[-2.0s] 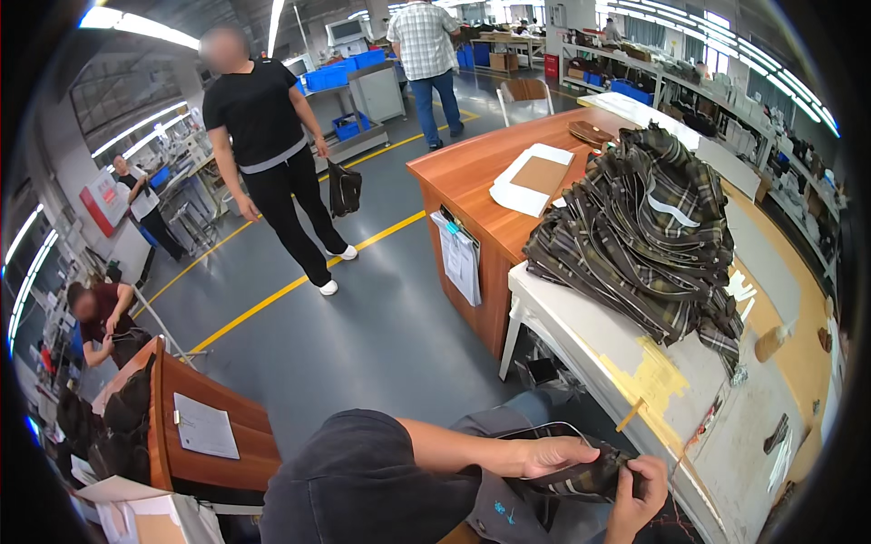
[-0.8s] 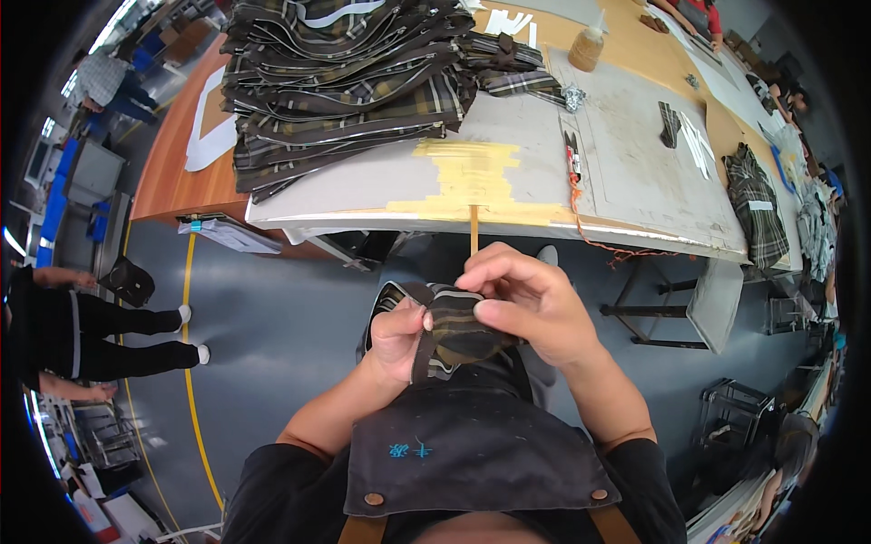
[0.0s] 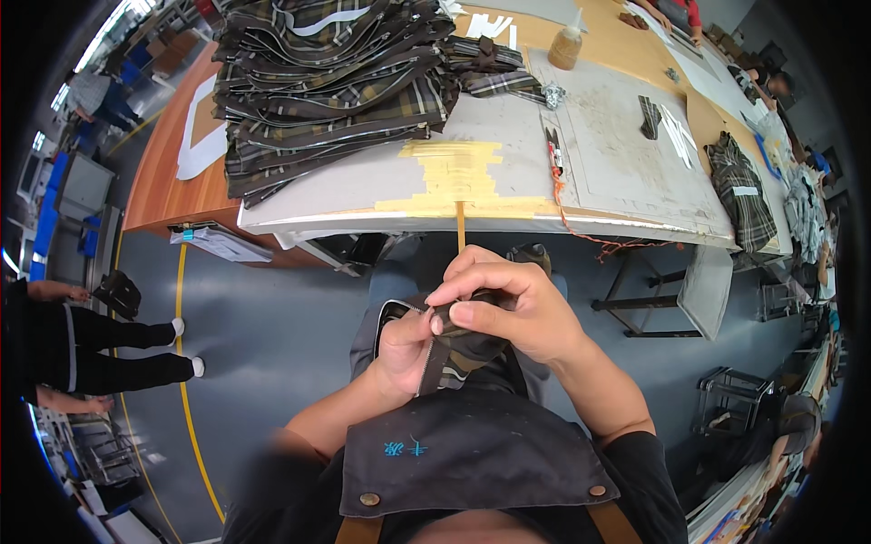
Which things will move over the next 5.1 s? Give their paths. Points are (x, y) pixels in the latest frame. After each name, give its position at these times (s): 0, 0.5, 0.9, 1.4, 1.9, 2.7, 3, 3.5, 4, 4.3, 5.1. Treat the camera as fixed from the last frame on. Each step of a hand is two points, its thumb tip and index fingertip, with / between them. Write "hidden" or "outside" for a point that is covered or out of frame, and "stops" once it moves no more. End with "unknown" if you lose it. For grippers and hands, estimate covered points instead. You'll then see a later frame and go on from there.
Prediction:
plaid fabric pouch with zipper: (456, 350) (455, 353) (457, 366) (393, 348) (386, 361) (444, 327) (443, 312) (432, 304) (432, 296) (435, 295) (429, 283)
left hand: (422, 316)/(467, 287) (402, 319)/(463, 309) (426, 378)/(449, 334) (285, 334)/(285, 310) (354, 346)/(364, 340) (422, 318)/(449, 309) (429, 308)/(450, 305) (442, 306)/(462, 296) (435, 292)/(461, 285) (446, 283)/(464, 283) (447, 262)/(465, 264)
right hand: (455, 323)/(437, 302) (487, 342)/(463, 308) (504, 373)/(514, 359) (422, 291)/(445, 223) (415, 355)/(415, 329) (528, 357)/(513, 337) (639, 533)/outside (473, 298)/(464, 268) (468, 284)/(465, 282) (476, 274)/(476, 277) (479, 258)/(479, 262)

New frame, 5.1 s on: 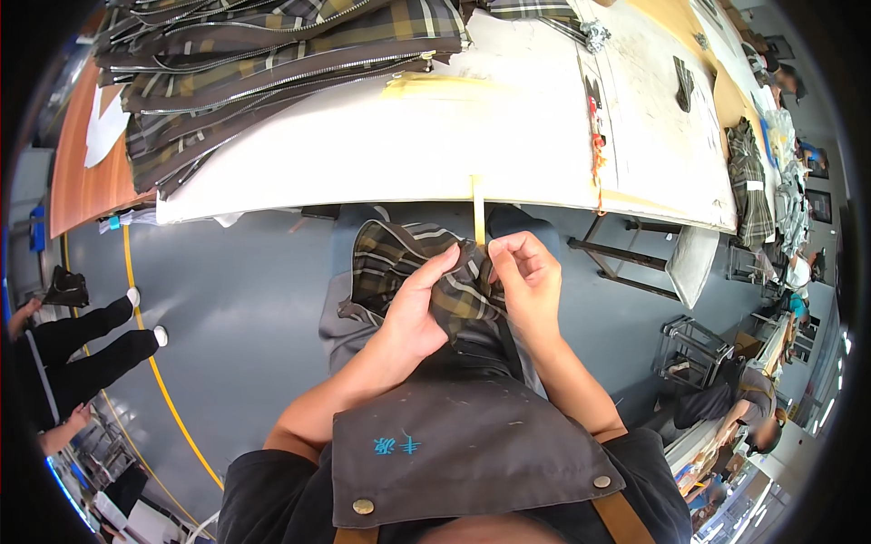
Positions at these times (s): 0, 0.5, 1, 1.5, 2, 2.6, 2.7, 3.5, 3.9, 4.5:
plaid fabric pouch with zipper: (425, 276) (443, 276) (447, 274) (469, 290) (473, 293) (478, 294) (476, 293) (482, 289) stops
left hand: (447, 248)/(471, 249) (451, 237)/(464, 240) (462, 206)/(458, 220) (465, 250)/(462, 235) (468, 249)/(465, 237) stops
right hand: (491, 246)/(490, 249) (500, 268)/(504, 263) (478, 266)/(488, 270) (482, 253)/(485, 251) (485, 248)/(480, 249) (482, 252)/(483, 250) (481, 252)/(484, 248) (487, 238)/(487, 232) (483, 240)/(484, 234) (482, 230)/(485, 225)

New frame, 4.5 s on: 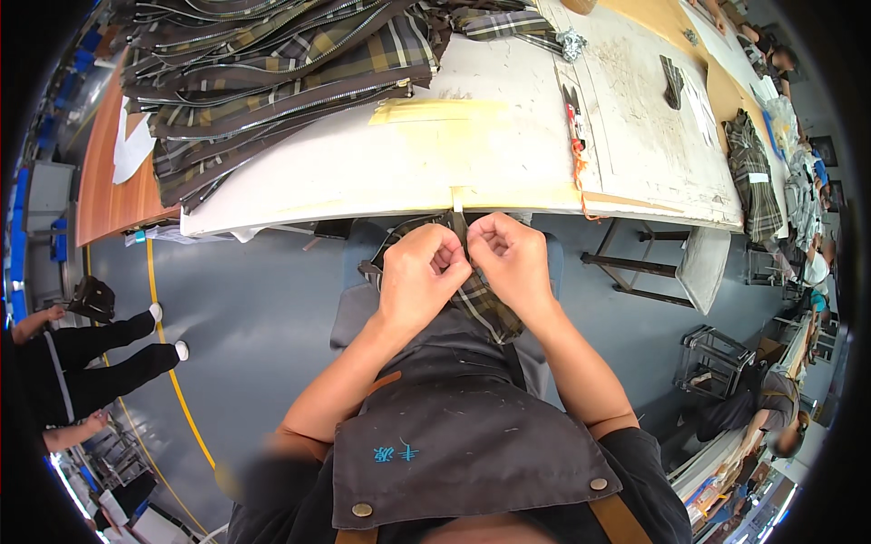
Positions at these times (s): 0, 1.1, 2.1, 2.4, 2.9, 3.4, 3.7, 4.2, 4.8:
plaid fabric pouch with zipper: (471, 292) (471, 290) (471, 286) (472, 286) (472, 285) (469, 284) (466, 280) stops
red and black thread snips: (573, 118) (573, 118) (573, 118) (573, 118) (573, 118) (573, 118) (573, 118) (573, 118) (578, 135)
left hand: (462, 255)/(454, 251) (456, 243)/(452, 240) (452, 237)/(449, 234) (456, 236)/(452, 232) (452, 232)/(448, 225) (457, 229)/(448, 225) (452, 226)/(444, 225) (447, 234)/(458, 225) (455, 228)/(464, 224)
right hand: (470, 239)/(473, 235) (473, 234)/(473, 229) (471, 229)/(477, 225) (471, 230)/(475, 226) (470, 228)/(471, 229) (474, 229)/(474, 226) (472, 227)/(475, 227) (477, 227)/(476, 229) (576, 156)/(579, 136)

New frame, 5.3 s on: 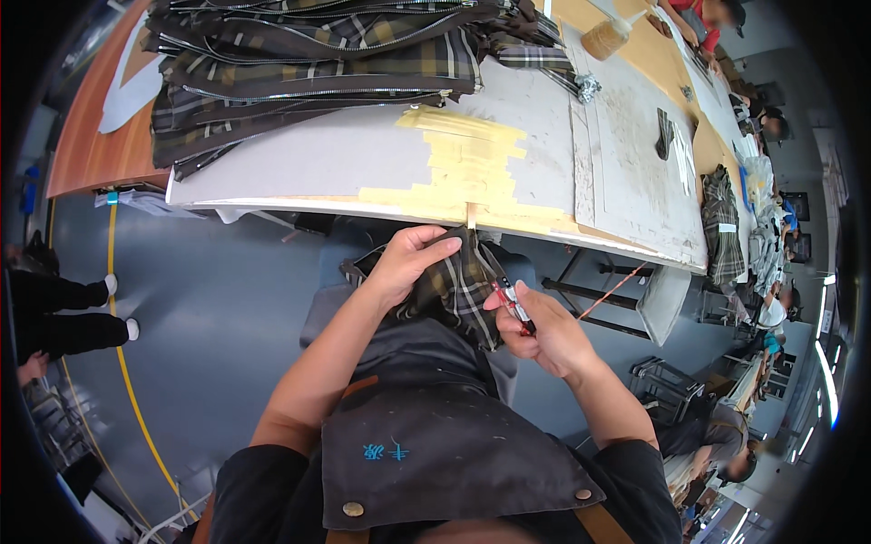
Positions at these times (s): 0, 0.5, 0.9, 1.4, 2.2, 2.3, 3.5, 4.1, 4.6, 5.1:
red and black thread snips: (513, 305) (515, 303) (518, 301) (517, 298) (499, 276) (502, 276) (611, 186) stops
left hand: (455, 242)/(463, 241) (456, 242)/(463, 241) (455, 242)/(462, 240) (455, 242)/(462, 240) (457, 245)/(463, 246) (457, 245)/(463, 246) (458, 237)/(467, 231) (457, 237)/(465, 231) (460, 244)/(456, 227) (450, 249)/(445, 238)
right hand: (523, 279)/(489, 308) (522, 278)/(495, 309) (525, 277)/(499, 306) (525, 276)/(498, 305) (506, 259)/(485, 276) (510, 257)/(488, 273) (475, 233)/(482, 242) (476, 236)/(476, 244) (473, 241)/(474, 243) (464, 240)/(459, 245)

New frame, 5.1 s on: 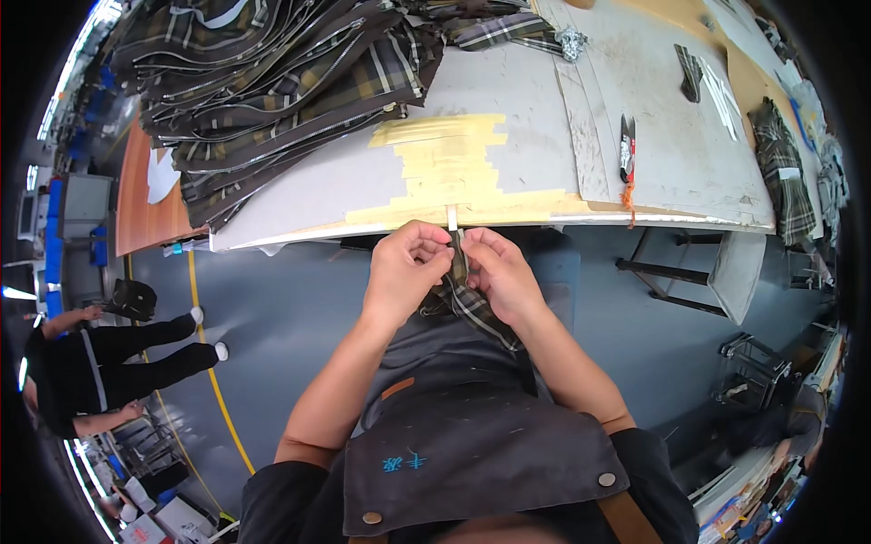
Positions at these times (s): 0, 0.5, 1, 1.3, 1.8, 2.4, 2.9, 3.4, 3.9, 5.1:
left hand: (451, 252)/(446, 242) (441, 250)/(444, 233) (431, 242)/(427, 240) (451, 250)/(446, 256) (447, 260)/(447, 249) (437, 248)/(454, 234) (447, 240)/(438, 251) (431, 236)/(436, 240) (457, 243)/(469, 229) (466, 240)/(481, 230)

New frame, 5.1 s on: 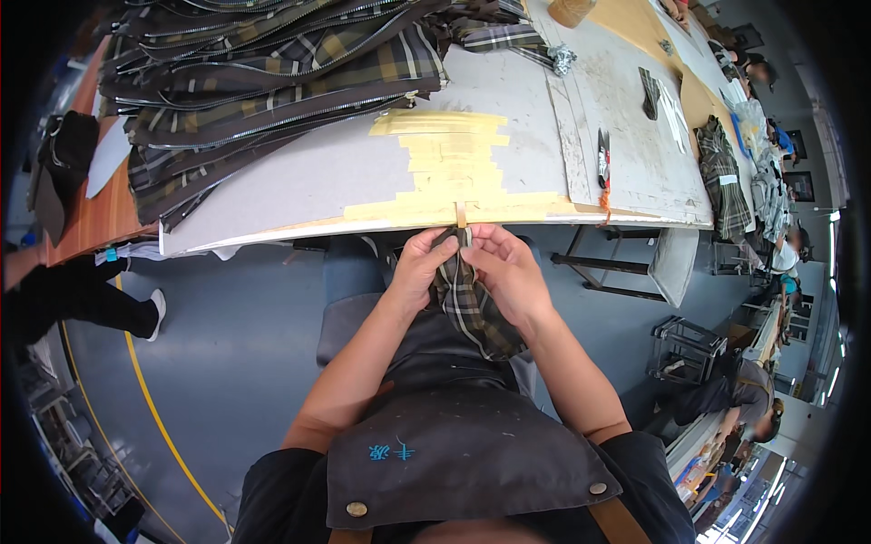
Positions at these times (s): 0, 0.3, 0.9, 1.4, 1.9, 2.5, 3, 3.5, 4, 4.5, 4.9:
plaid fabric pouch with zipper: (465, 299) (458, 291) (459, 342) (510, 380) (536, 375) (541, 368) (521, 359) hidden hidden outside outside
left hand: (454, 238)/(464, 228) (451, 237)/(461, 229) (441, 342)/(435, 324) (482, 426)/(508, 364) (527, 389)/(541, 369) (524, 382)/(549, 364) (489, 396)/(464, 321) unknown
right hand: (465, 242)/(464, 235) (461, 218)/(460, 228) (505, 358)/(508, 342) (549, 392)/(553, 395) (558, 398)/(561, 383) (579, 367)/(581, 342) (605, 394)/(616, 392) unknown

